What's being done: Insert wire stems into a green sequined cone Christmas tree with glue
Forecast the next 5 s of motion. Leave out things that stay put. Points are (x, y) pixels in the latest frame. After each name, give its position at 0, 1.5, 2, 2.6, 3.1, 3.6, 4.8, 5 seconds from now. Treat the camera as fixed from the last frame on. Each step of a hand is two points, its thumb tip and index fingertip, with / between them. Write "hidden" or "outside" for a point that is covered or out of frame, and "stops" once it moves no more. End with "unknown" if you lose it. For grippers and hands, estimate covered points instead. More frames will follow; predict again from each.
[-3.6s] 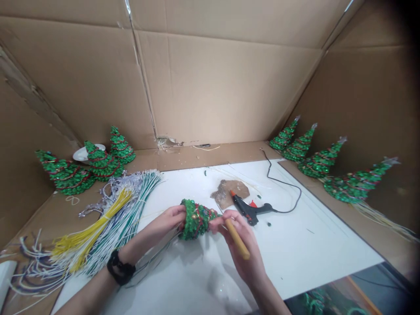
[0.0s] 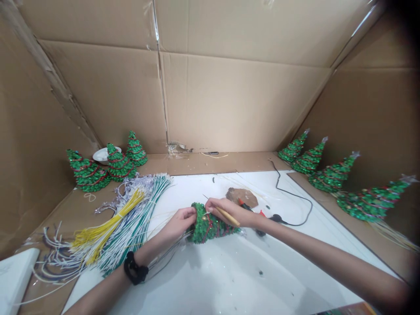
green sequined cone Christmas tree: (210, 226) (214, 245) (211, 244) (216, 243) (218, 241) (218, 243) (210, 235) (209, 236)
wooden-handled awl: (224, 214) (225, 235) (225, 244) (223, 231) (253, 217) (273, 192) (245, 224) (242, 223)
left hand: (206, 215)/(206, 220) (203, 226)/(203, 233) (200, 228)/(203, 236) (203, 229)/(201, 242) (205, 228)/(201, 240) (205, 225)/(198, 238) (205, 218)/(208, 224) (205, 219)/(211, 220)
right hand: (209, 209)/(211, 215) (207, 224)/(206, 229) (210, 235)/(214, 236) (210, 223)/(216, 230) (235, 202)/(240, 216) (261, 181)/(257, 189) (234, 204)/(230, 224) (231, 203)/(227, 222)

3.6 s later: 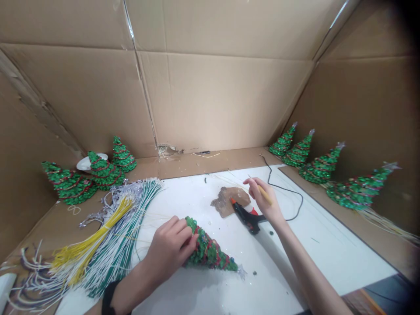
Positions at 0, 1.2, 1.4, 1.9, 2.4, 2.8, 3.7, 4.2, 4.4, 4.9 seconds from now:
green sequined cone Christmas tree: (207, 249) (200, 242) (199, 242) (198, 235) (194, 232) (194, 232) (192, 232) (193, 233) stops
wooden-handled awl: (262, 191) (233, 228) (230, 227) (228, 242) (220, 243) (216, 254) (216, 242) (221, 226) (221, 233) (218, 217)
left hand: (193, 232)/(187, 246) (194, 224)/(198, 229) (194, 224)/(201, 225) (187, 215)/(194, 225) (182, 218)/(188, 209) (181, 219)/(189, 210) stops
right hand: (249, 181)/(246, 189) (221, 207)/(219, 228) (218, 207)/(216, 226) (212, 218)/(215, 247) (205, 221)/(209, 247) (203, 228)/(201, 252) (198, 221)/(203, 247) (202, 211)/(210, 237) (204, 215)/(210, 242) (200, 206)/(210, 230)

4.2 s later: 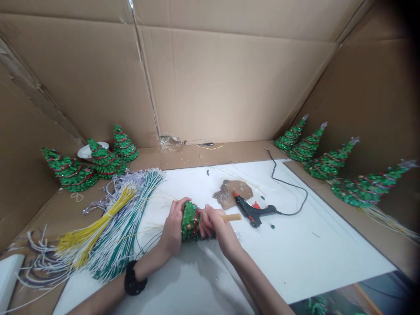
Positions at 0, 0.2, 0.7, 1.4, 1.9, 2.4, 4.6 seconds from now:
green sequined cone Christmas tree: (194, 224) (194, 224) (195, 226) (195, 223) (194, 222) (193, 221) (203, 213)
wooden-handled awl: (224, 219) (223, 225) (221, 210) (226, 229) (227, 232) (218, 238) (242, 252)
left hand: (180, 209)/(190, 201) (180, 209)/(190, 201) (180, 211)/(191, 202) (180, 210)/(190, 202) (179, 208)/(190, 201) (182, 209)/(191, 202) (188, 206)/(184, 194)
right hand: (205, 203)/(212, 228) (207, 207)/(212, 234) (202, 198)/(212, 222) (209, 209)/(213, 239) (210, 210)/(213, 240) (203, 215)/(208, 239) (258, 246)/(241, 231)

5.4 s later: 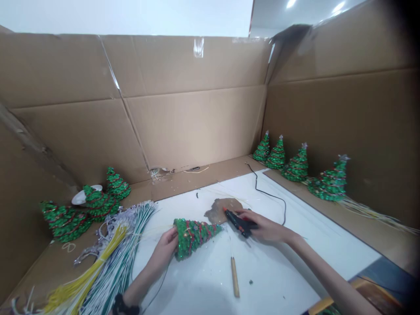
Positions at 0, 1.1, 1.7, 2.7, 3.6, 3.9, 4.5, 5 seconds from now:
black hot glue gun: (240, 222) (232, 200) (234, 201) (236, 206) (216, 243) stops
left hand: (187, 233)/(191, 228) (194, 231)/(197, 236) (195, 231)/(199, 236) (192, 232)/(195, 236) (190, 231)/(195, 232) stops
right hand: (248, 229)/(237, 221) (231, 194)/(238, 206) (232, 197)/(240, 209) (231, 207)/(241, 214) (216, 247)/(223, 251) (215, 245)/(225, 252) stops

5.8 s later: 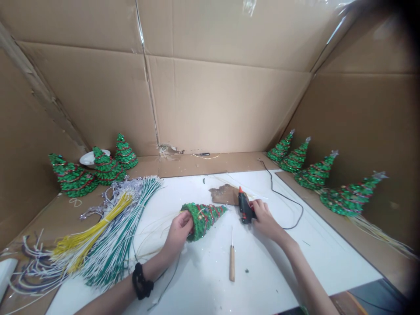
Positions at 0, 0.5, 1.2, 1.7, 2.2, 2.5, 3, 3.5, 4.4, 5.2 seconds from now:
left hand: (199, 216)/(201, 216) (199, 216)/(201, 215) (199, 217)/(202, 215) (198, 215)/(198, 220) (197, 213)/(195, 218) (194, 210)/(192, 214) (194, 210)/(197, 210) (194, 213)/(200, 211) (193, 214)/(200, 211) (196, 217)/(198, 222)
right hand: (256, 217)/(247, 208) (206, 207)/(205, 213) (205, 210)/(206, 214) (205, 207)/(205, 212) (202, 204)/(203, 210) (200, 204)/(199, 208) (200, 214)/(194, 206) (200, 220)/(194, 210) (201, 222)/(194, 213) (231, 236)/(232, 244)

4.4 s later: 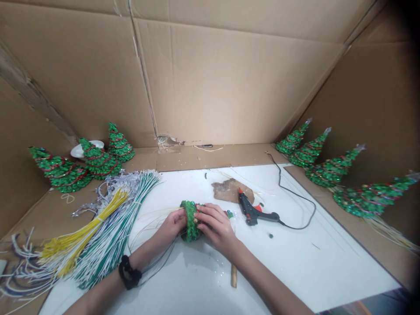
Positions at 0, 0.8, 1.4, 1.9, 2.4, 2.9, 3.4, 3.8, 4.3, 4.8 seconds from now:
green sequined cone Christmas tree: (196, 220) (205, 221) (205, 222) (207, 224) (207, 224) stops
wooden-handled awl: (234, 272) (235, 265) (243, 295) (235, 279) (232, 283) (228, 287) (224, 292) (227, 294) stops
left hand: (193, 216)/(200, 211) (195, 220)/(197, 224) (199, 223)/(202, 221) (197, 234)/(205, 224) (195, 229)/(206, 224) (199, 230)/(204, 226) (200, 231)/(206, 229) (200, 230)/(205, 229) (193, 233)/(203, 232) (201, 237)/(209, 228)
right hand: (200, 226)/(193, 216) (234, 241)/(234, 248) (238, 293)/(236, 286) (227, 267)/(219, 275) (225, 271)/(217, 278) (219, 275)/(211, 280) (215, 277)/(208, 282) (217, 280)/(211, 286) (218, 276)/(211, 285) (220, 273)/(214, 287)

